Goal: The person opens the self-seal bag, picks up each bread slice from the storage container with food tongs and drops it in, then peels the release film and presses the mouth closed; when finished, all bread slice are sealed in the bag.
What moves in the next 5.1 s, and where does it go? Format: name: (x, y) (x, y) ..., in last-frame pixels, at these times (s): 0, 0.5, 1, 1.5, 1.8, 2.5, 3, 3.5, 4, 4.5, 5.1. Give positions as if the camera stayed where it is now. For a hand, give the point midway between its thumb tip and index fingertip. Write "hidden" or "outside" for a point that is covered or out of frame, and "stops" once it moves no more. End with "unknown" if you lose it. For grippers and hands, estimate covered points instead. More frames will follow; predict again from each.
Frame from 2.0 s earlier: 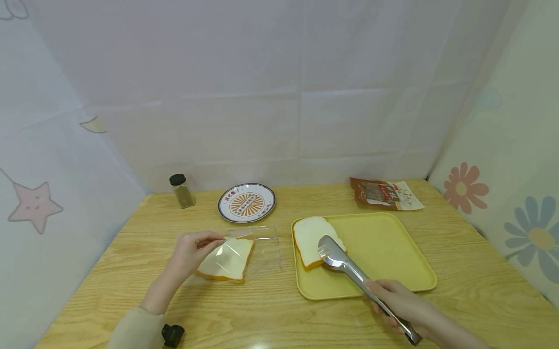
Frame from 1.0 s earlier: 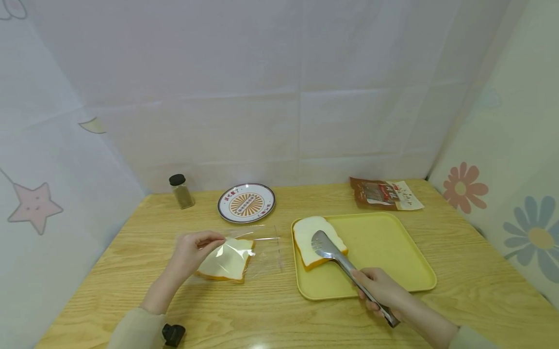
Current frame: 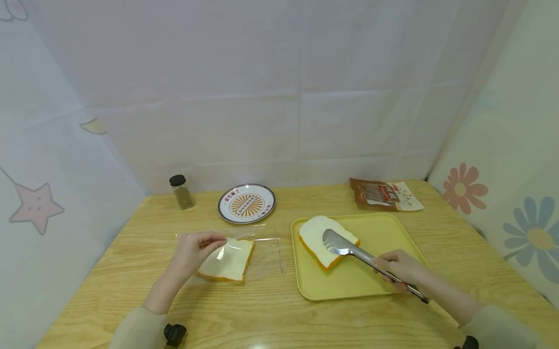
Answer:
metal food tongs: (371, 262) (368, 251) (351, 243) (343, 238) (344, 236) (330, 237) (332, 236) (323, 236) (320, 238) (331, 233) (326, 237)
white bread slice with orange crust: (328, 242) (315, 244) (297, 247) (291, 243) (294, 244) (279, 249) (283, 248) (273, 250) (270, 250) (283, 247) (276, 251)
white bread slice with orange crust: (225, 260) (225, 260) (225, 260) (226, 262) (225, 259) (224, 262) (223, 264) (219, 266) (218, 267) (221, 265) (217, 267)
clear self-seal plastic bag: (235, 255) (236, 255) (235, 255) (235, 256) (233, 255) (229, 258) (227, 260) (223, 261) (220, 262) (223, 261) (218, 263)
right hand: (366, 268) (363, 256) (347, 248) (339, 241) (340, 238) (326, 239) (328, 238) (320, 239) (318, 240) (329, 235) (324, 239)

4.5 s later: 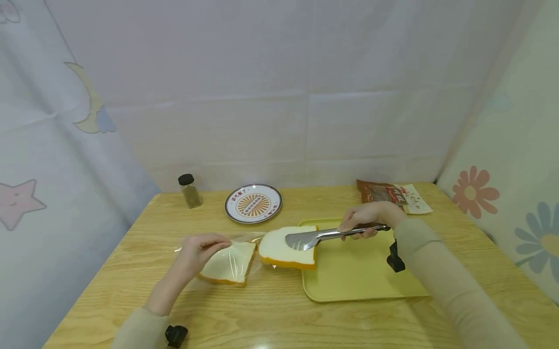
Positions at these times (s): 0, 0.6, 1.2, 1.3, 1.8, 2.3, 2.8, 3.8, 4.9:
metal food tongs: (337, 234) (331, 238) (338, 232) (335, 232) (334, 239) (332, 241) (327, 241) (317, 242) (308, 241)
white bread slice with orange crust: (288, 247) (282, 250) (290, 245) (287, 245) (285, 254) (282, 253) (278, 254) (268, 255) (260, 249)
clear self-seal plastic bag: (230, 259) (224, 261) (227, 259) (224, 260) (222, 260) (221, 262) stops
right hand: (335, 236) (330, 240) (336, 233) (333, 234) (332, 241) (329, 243) (326, 243) (315, 243) (306, 244)

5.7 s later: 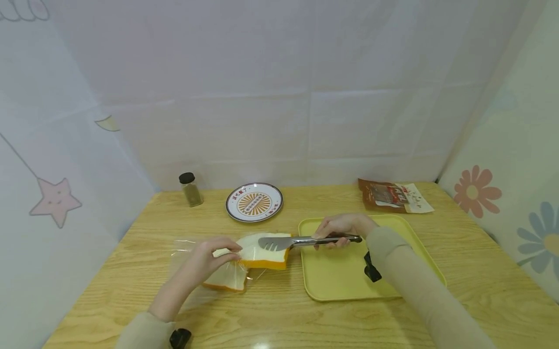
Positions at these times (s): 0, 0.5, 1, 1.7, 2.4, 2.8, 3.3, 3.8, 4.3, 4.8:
metal food tongs: (311, 241) (315, 239) (309, 239) (309, 234) (309, 238) (319, 241) (328, 240) (322, 235) (318, 232) (316, 232)
white bread slice with orange crust: (224, 271) (226, 267) (224, 268) (226, 262) (228, 266) (230, 265) (234, 260) (232, 265) (229, 268) (227, 272)
clear self-seal plastic bag: (221, 267) (224, 263) (222, 265) (223, 259) (224, 260) (227, 259) (230, 256) (229, 260) (226, 262) (224, 266)
left hand: (234, 255) (228, 246) (228, 243) (221, 237) (233, 255) (231, 252) (229, 249) (238, 250) stops
right hand: (308, 244) (313, 242) (307, 241) (307, 239) (307, 241) (316, 245) (328, 242) (322, 237) (318, 235) (316, 233)

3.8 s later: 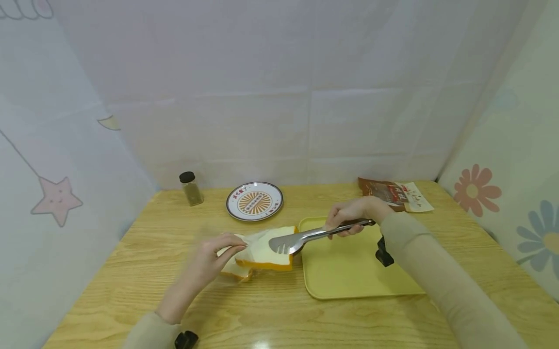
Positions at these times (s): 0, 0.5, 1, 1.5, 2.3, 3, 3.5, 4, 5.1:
metal food tongs: (322, 234) (318, 231) (316, 230) (307, 233) (308, 232) (303, 234) (322, 232) (351, 233) (476, 257)
white bread slice with orange crust: (266, 248) (262, 245) (260, 247) (255, 248) (252, 250) (248, 250) stops
white bread slice with orange crust: (232, 264) (230, 266) (227, 270) (223, 275) (224, 280) (223, 277) (219, 274) stops
clear self-seal plastic bag: (229, 258) (226, 260) (224, 264) (218, 269) (216, 274) (215, 272) stops
left hand: (238, 249) (235, 246) (237, 245) (241, 249) (240, 246) (236, 241) (228, 240) stops
right hand: (322, 235) (318, 234) (316, 232) (306, 236) (307, 235) (301, 237) (321, 235) (348, 237) (464, 258)

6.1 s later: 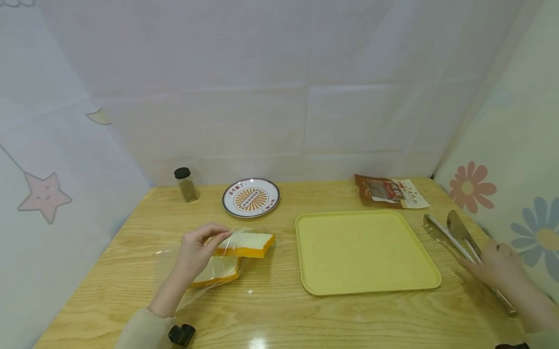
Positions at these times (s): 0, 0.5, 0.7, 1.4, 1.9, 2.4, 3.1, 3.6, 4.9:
white bread slice with orange crust: (245, 244) (245, 245) (244, 244) (243, 240) (242, 239) (244, 239) (244, 239) (245, 240) (251, 227)
white bread slice with orange crust: (215, 270) (215, 272) (214, 270) (214, 269) (214, 269) (214, 269) (213, 270) (211, 269) (227, 265)
clear self-seal plastic bag: (211, 267) (210, 268) (210, 266) (210, 266) (210, 267) (211, 267) (209, 269) (209, 270) (230, 255)
left hand: (222, 235) (222, 235) (222, 235) (222, 235) (220, 235) (222, 236) (224, 240) (223, 221) (231, 208)

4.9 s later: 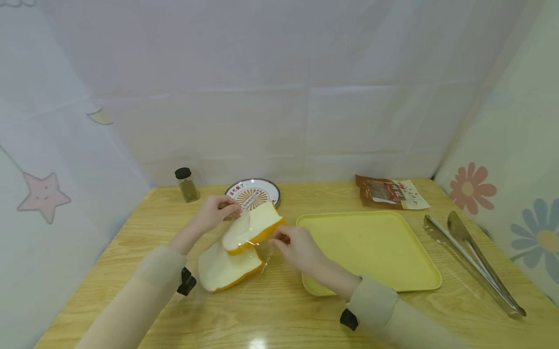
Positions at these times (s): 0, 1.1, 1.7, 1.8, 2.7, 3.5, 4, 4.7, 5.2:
white bread slice with orange crust: (252, 228) (269, 204) (264, 231) (269, 229) (270, 236) (262, 244) (265, 246) stops
white bread slice with orange crust: (228, 266) (265, 222) (257, 238) (263, 234) (266, 238) (257, 243) stops
clear self-seal plastic bag: (231, 256) (264, 215) (260, 225) (263, 223) (266, 230) (257, 233) stops
left hand: (232, 209) (205, 182) (198, 185) (199, 186) (202, 197) stops
right hand: (263, 243) (303, 192) (301, 187) (300, 187) (309, 183) (297, 189) (294, 189) (294, 193) (295, 194)

